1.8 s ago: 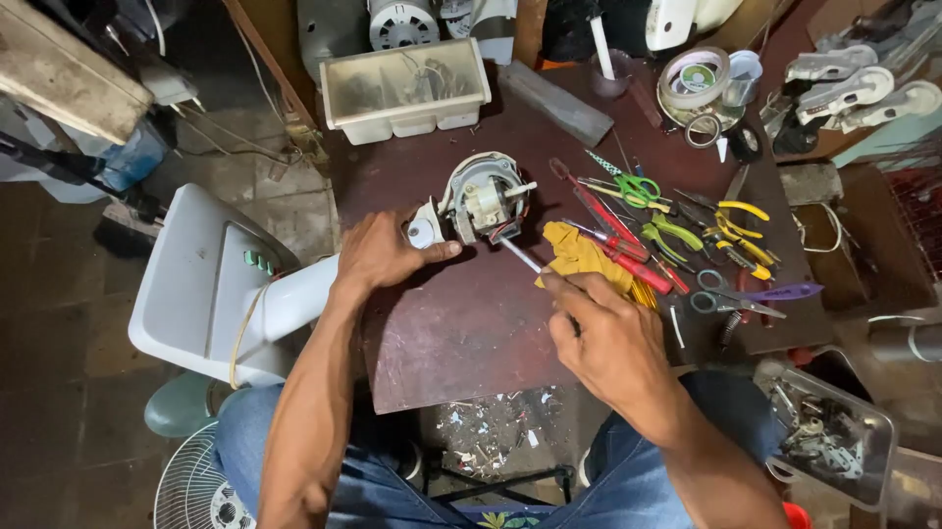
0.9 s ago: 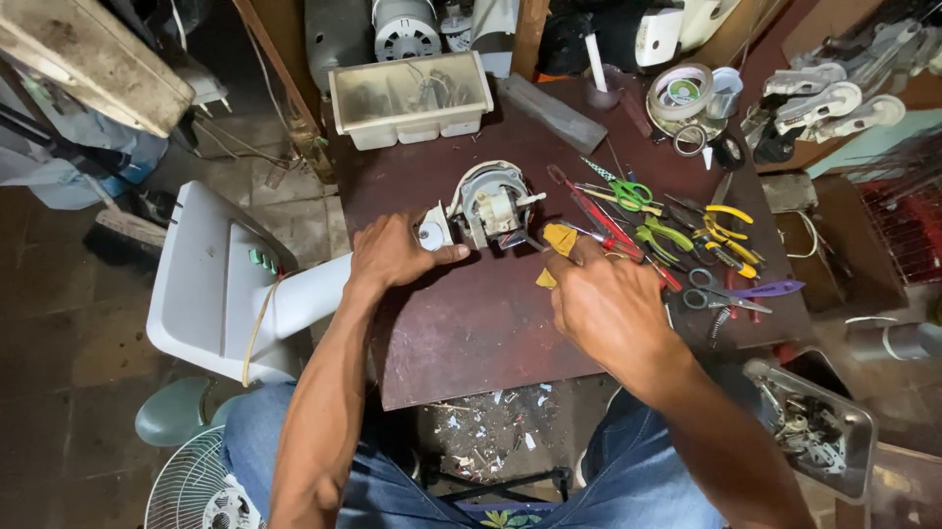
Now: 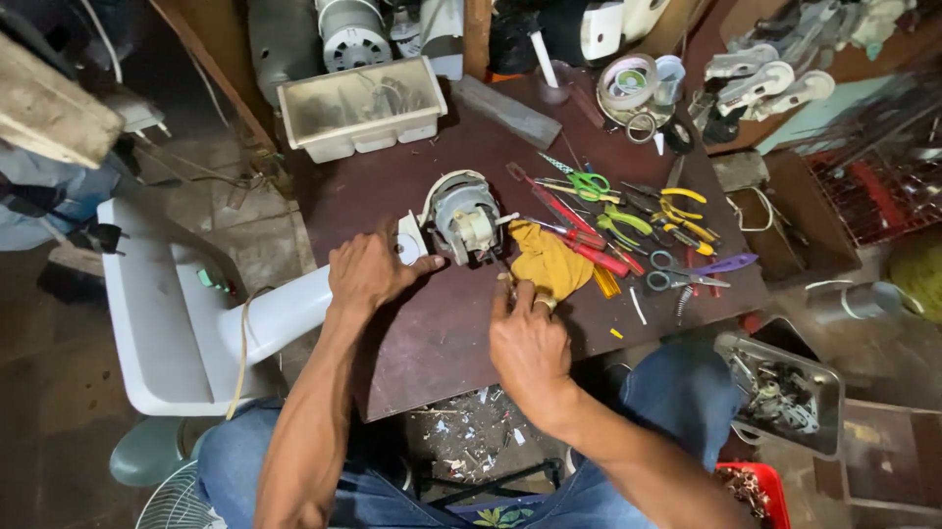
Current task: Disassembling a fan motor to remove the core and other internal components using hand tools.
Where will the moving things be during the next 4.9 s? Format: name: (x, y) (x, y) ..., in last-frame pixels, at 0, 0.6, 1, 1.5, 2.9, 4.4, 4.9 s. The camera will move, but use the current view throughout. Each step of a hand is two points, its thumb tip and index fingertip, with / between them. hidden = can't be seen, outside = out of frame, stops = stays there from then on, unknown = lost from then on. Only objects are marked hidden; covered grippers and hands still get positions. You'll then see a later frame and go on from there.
red-handled screwdriver: (512, 285) (508, 293) (512, 277) (510, 283) (507, 281) (516, 290) (509, 266)
right hand: (505, 321)/(506, 287) (508, 291)/(506, 277) (504, 316)/(511, 275) (499, 303)/(514, 299) (496, 288)/(504, 288) (507, 293)/(510, 286) (475, 273)/(493, 264)

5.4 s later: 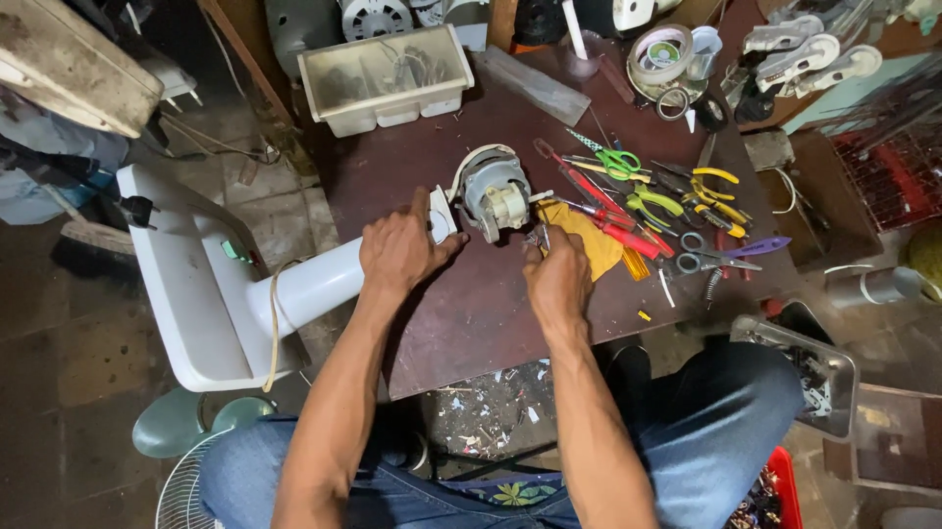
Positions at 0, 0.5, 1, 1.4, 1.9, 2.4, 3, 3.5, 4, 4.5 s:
red-handled screwdriver: (549, 247) (544, 241) (541, 240) (556, 230) (541, 241) (587, 297) (546, 148) (602, 205) (604, 219) (419, 293)
small metal screw: hidden hidden hidden hidden hidden hidden (475, 114) (435, 126) stops
left hand: (458, 241)/(420, 192) (459, 240)/(420, 192) (457, 241)/(421, 194) (458, 240)/(421, 193) (459, 240)/(422, 194) (458, 239)/(420, 194) (453, 239)/(418, 193) (455, 235)/(418, 191) (460, 234)/(419, 191) (451, 218)/(425, 190)
right hand: (530, 253)/(541, 242) (532, 254)/(535, 252) (529, 252)/(530, 248) (536, 253)/(534, 243) (522, 253)/(522, 250) (567, 244)/(546, 238) (472, 112)/(477, 96) (604, 137)/(602, 140) (599, 188)/(602, 181) (419, 291)/(421, 273)

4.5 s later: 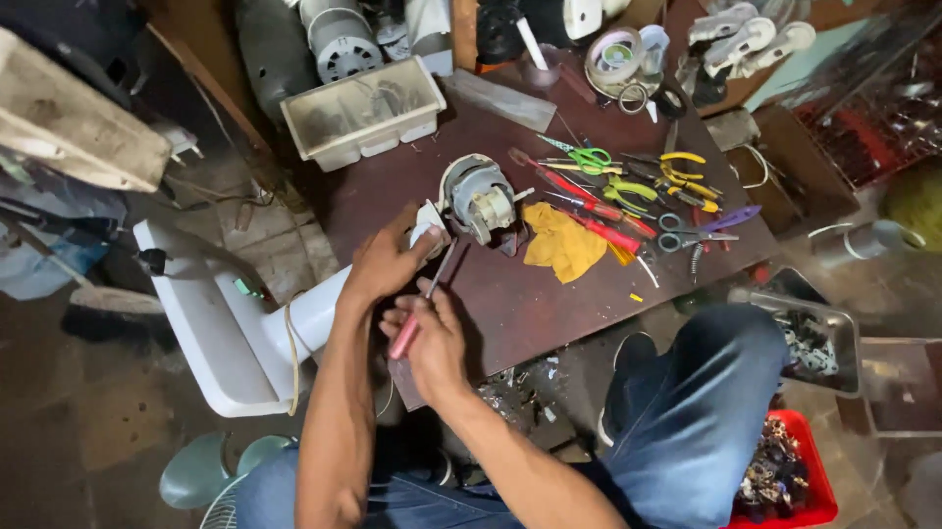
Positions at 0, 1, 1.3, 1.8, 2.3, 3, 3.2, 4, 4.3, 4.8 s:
white fan stand with exposed motor: (324, 306) (309, 314) stops
red-handled screwdriver: (421, 304) (416, 289) (417, 286) (413, 274) stops
left hand: (440, 228)/(414, 207) (444, 248)/(420, 209) (411, 243)/(420, 218) (394, 219)/(411, 229) (388, 214)/(412, 219) (390, 245)/(415, 240) (397, 234)/(415, 248) (414, 223)/(401, 259) (402, 226)/(417, 251) (415, 237)/(417, 251)
right hand: (421, 302)/(420, 285) (418, 280)/(416, 270) (430, 276)/(419, 260) (424, 262)/(420, 254) (437, 262)/(417, 248) (424, 244)/(421, 255) (437, 245)/(430, 242) (443, 241)/(437, 238) (440, 232)/(444, 245) (446, 232)/(446, 235)

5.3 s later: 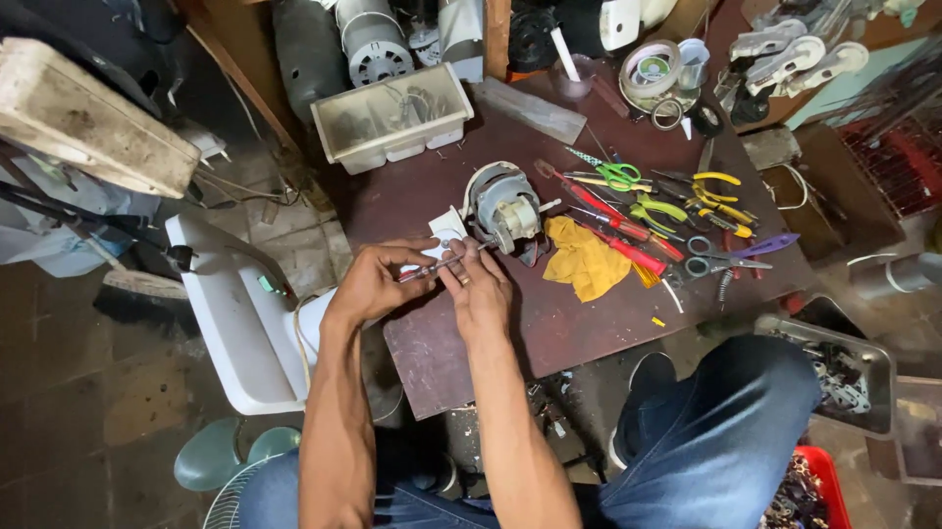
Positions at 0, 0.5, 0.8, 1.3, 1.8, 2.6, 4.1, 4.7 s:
white fan stand with exposed motor: (319, 314) (319, 314) (319, 314) (319, 314) (319, 314) (319, 314) (364, 290) (358, 291)
red-handled screwdriver: (421, 272) (424, 273) (425, 274) (428, 273) (427, 273) (382, 226) (548, 266) (545, 249)
left hand: (436, 289)/(438, 266) (432, 294)/(437, 271) (430, 301)/(439, 267) (430, 292)/(439, 268) (425, 292)/(435, 267) (394, 241)/(386, 223) (543, 265)/(507, 186) (534, 252)/(505, 183)
right hand: (471, 242)/(466, 238) (476, 242)/(472, 240) (474, 237)/(475, 246) (482, 237)/(480, 243) (485, 239)/(480, 242) (422, 159)/(417, 173) (546, 276)/(540, 257) (544, 256)/(539, 249)

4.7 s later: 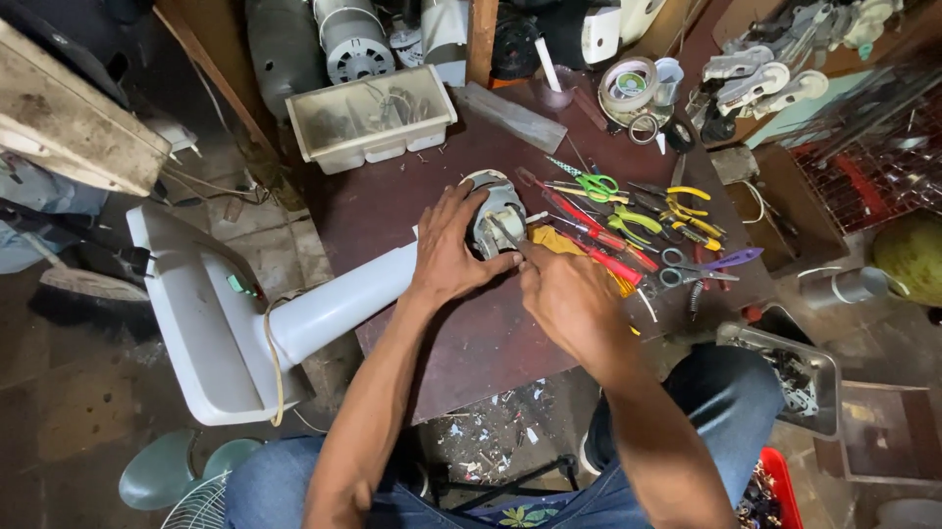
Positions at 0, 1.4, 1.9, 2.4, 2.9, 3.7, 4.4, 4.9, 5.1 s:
red-handled screwdriver: (530, 259) (563, 262) (552, 264) (550, 265) (541, 253) (542, 258) (536, 246) (554, 251) (560, 239)
left hand: (518, 261)/(489, 191) (477, 222)/(494, 214) (479, 219)/(494, 213) (478, 220)/(494, 211) (483, 224)/(492, 213) (488, 224)/(494, 211) (491, 229)/(490, 214) (489, 226)/(490, 211) (484, 218)/(494, 213)
right hand: (530, 266)/(523, 259) (513, 247)/(519, 243) (502, 239)/(506, 237) (505, 227)/(508, 231) (483, 221)/(489, 218) (487, 222)/(497, 223) (478, 220)/(489, 214) (492, 227)/(500, 211) (540, 249)/(545, 220)

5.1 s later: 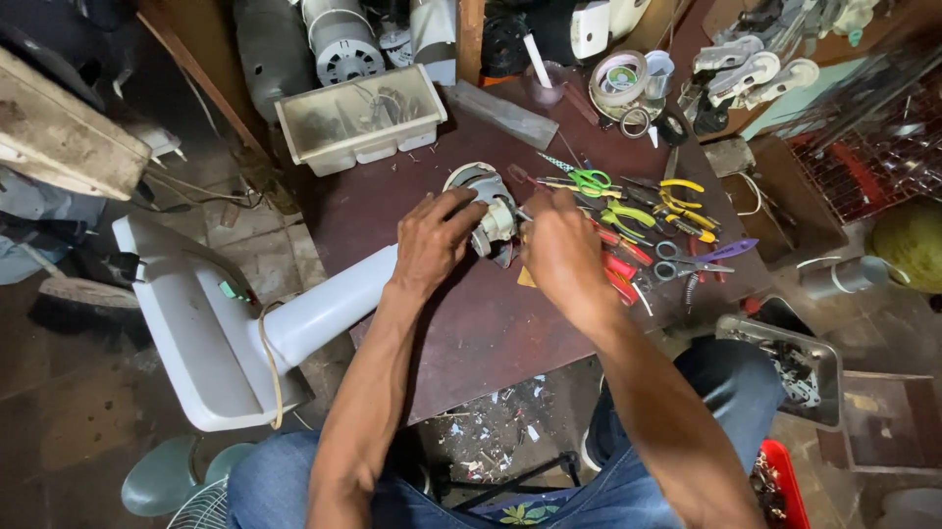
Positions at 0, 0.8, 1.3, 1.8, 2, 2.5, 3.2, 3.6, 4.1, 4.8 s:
red-handled screwdriver: (552, 235) (542, 243) (532, 338) (546, 340) (538, 283) (468, 161) (571, 296) (556, 270) (549, 247) (528, 199)
left hand: (476, 216)/(486, 210) (463, 203)/(469, 198) (500, 286)/(500, 281) (485, 298)/(483, 292) (463, 308)/(463, 307) (467, 311)/(458, 308) (508, 279)/(489, 189) (487, 259)/(480, 188) (464, 263)/(459, 247) (480, 265)/(476, 178)
right hand: (533, 245)/(537, 216) (525, 232)/(526, 220) (499, 284)/(493, 289) (503, 299)/(499, 302) (496, 276)/(497, 276) (407, 175)/(417, 177) (544, 279)/(541, 279) (532, 276)/(538, 257) (491, 237)/(513, 210) (508, 205)/(519, 201)

